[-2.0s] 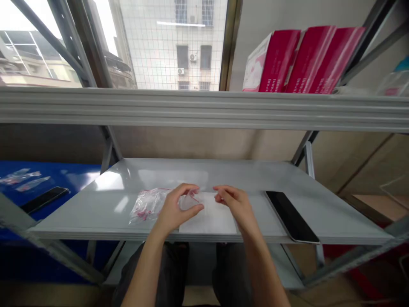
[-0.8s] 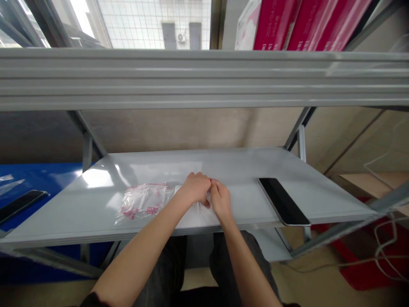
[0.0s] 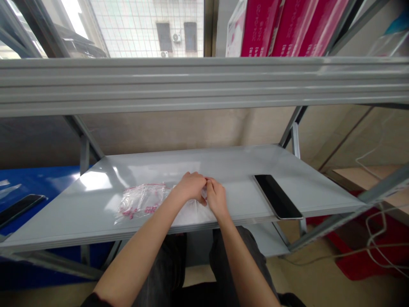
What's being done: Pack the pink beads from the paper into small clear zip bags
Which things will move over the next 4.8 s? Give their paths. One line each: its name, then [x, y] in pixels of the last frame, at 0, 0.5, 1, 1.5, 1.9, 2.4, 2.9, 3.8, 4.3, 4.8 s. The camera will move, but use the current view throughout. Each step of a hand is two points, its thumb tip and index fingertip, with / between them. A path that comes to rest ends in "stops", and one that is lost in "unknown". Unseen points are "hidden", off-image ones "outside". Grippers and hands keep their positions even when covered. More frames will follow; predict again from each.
small clear zip bag: [204, 192] [198, 190] [203, 192] [203, 194] [202, 196] [200, 189] [196, 201] [200, 215] [202, 225] [204, 225]
left hand: [205, 203]/[205, 189] [199, 203]/[201, 185] [203, 207]/[202, 190] [198, 200]/[203, 191] [206, 192]/[203, 188] [194, 188]/[201, 183] [199, 205]/[191, 173] [197, 209]/[196, 213] [202, 217]/[199, 227] [202, 217]/[199, 228]
right hand: [210, 180]/[201, 180] [210, 181]/[203, 178] [209, 180]/[202, 179] [210, 186]/[202, 182] [209, 186]/[202, 180] [210, 187]/[204, 179] [203, 194]/[210, 181] [210, 209]/[209, 206] [208, 219]/[205, 213] [207, 218]/[208, 218]

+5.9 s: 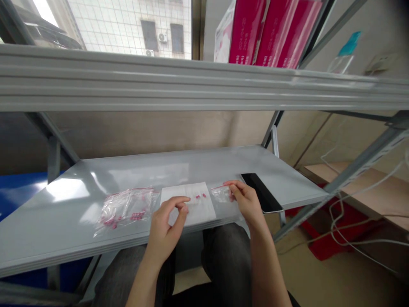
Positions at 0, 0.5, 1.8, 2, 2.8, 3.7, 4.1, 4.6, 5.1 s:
small clear zip bag: hidden hidden [170, 204] [172, 202] [182, 217] [186, 217] [181, 220] [183, 224] [173, 258]
left hand: [186, 207]/[189, 203] [147, 203]/[149, 197] [149, 212]/[158, 219] [148, 204]/[151, 187] [180, 214]/[173, 227] [185, 234]/[178, 215] [193, 239]/[185, 206] [186, 232]/[188, 203] [181, 229]/[188, 230]
right hand: [230, 185]/[223, 185] [228, 179]/[221, 173] [180, 209]/[182, 209] [181, 208]/[184, 209] [177, 226]/[188, 225] [191, 220]/[195, 225] [192, 220]/[197, 225] [188, 213]/[198, 221] [184, 229]/[183, 236]

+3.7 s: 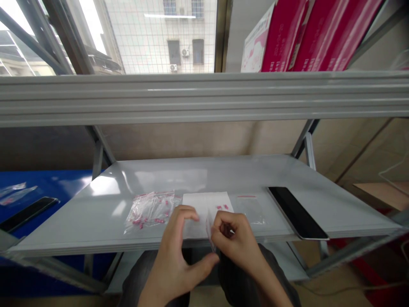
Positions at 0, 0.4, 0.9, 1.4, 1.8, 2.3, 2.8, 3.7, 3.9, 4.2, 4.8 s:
small clear zip bag: [210, 229] [205, 231] [207, 236] [199, 274] [199, 253] [194, 234] [204, 196] [213, 200] [210, 204] [216, 222] [216, 242]
left hand: [210, 248]/[203, 225] [218, 255]/[210, 217] [210, 246]/[213, 214] [207, 243]/[213, 244] [210, 237]/[218, 227] [199, 221]/[200, 208] [209, 204]/[217, 193] [212, 206]/[218, 196] [214, 209]/[220, 189] [217, 230]/[213, 199] [210, 228]/[209, 241]
right hand: [215, 234]/[220, 240] [217, 234]/[223, 240] [212, 225]/[223, 236] [210, 244]/[210, 251] [216, 237]/[214, 247] [232, 214]/[226, 208] [233, 196]/[228, 191] [227, 198]/[221, 189] [227, 201]/[227, 188] [216, 216]/[216, 220] [217, 237]/[218, 238]

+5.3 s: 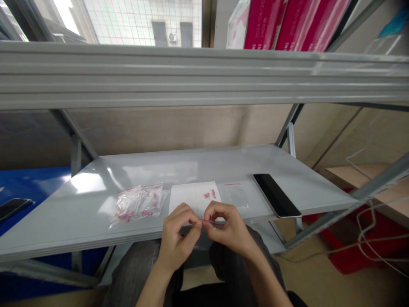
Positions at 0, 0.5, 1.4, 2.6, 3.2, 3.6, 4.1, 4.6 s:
small clear zip bag: [203, 234] [206, 231] [243, 197] [231, 195] stops
small clear zip bag: hidden hidden hidden [149, 203] [151, 204] [161, 200] [162, 202] [173, 213]
left hand: [201, 220]/[199, 234] [197, 218]/[197, 230] [230, 191]/[232, 196] [150, 207]/[158, 194] [149, 194]/[154, 196] [146, 208]/[151, 212] [146, 199]/[148, 199] [174, 206]/[165, 218]
right hand: [207, 225]/[206, 225] [212, 218]/[213, 220] [248, 181]/[245, 183] [159, 207]/[151, 204] [176, 188]/[168, 205] [174, 201]/[179, 207] [177, 205]/[179, 211] [169, 219]/[178, 221]

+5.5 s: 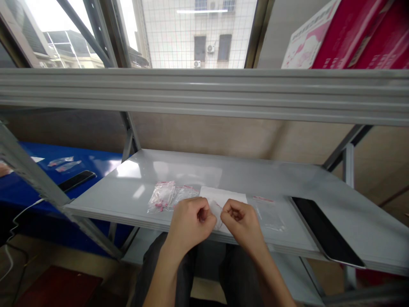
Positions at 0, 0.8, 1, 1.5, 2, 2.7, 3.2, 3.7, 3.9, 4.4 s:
small clear zip bag: [216, 215] [195, 214] [188, 208] [188, 210] [203, 226] [210, 221] [201, 202] [208, 204] stops
left hand: [205, 216]/[203, 221] [201, 208]/[199, 190] [183, 198]/[189, 183] [182, 196]/[195, 184] [211, 212]/[223, 211] [221, 233]/[228, 204] [211, 206]/[207, 188] [219, 207]/[214, 191] [221, 211]/[219, 196] [217, 210]/[216, 192]
right hand: [224, 215]/[227, 222] [217, 207]/[212, 213] [208, 220]/[200, 220] [215, 213]/[209, 205] [212, 212]/[213, 212] [220, 230]/[222, 234] [212, 195]/[211, 199] [216, 196]/[211, 201] [220, 203]/[217, 207] [219, 201]/[216, 207]

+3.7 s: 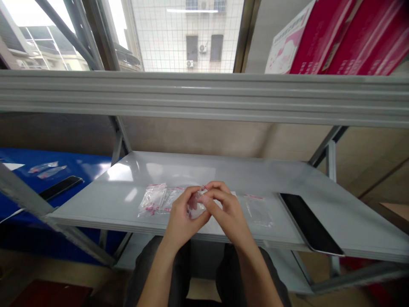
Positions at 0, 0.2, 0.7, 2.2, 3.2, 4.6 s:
small clear zip bag: [197, 206] [198, 206] [198, 204] [197, 200] [203, 200] [224, 237]
left hand: [209, 208]/[204, 191] [209, 212]/[209, 197] [206, 211]/[206, 193] [200, 209]/[202, 194] [199, 204]/[203, 194] [220, 213]/[219, 222]
right hand: [204, 197]/[200, 202] [208, 204]/[205, 208] [207, 202]/[205, 208] [213, 190]/[207, 185] [212, 191]/[207, 186] [226, 217]/[224, 217]

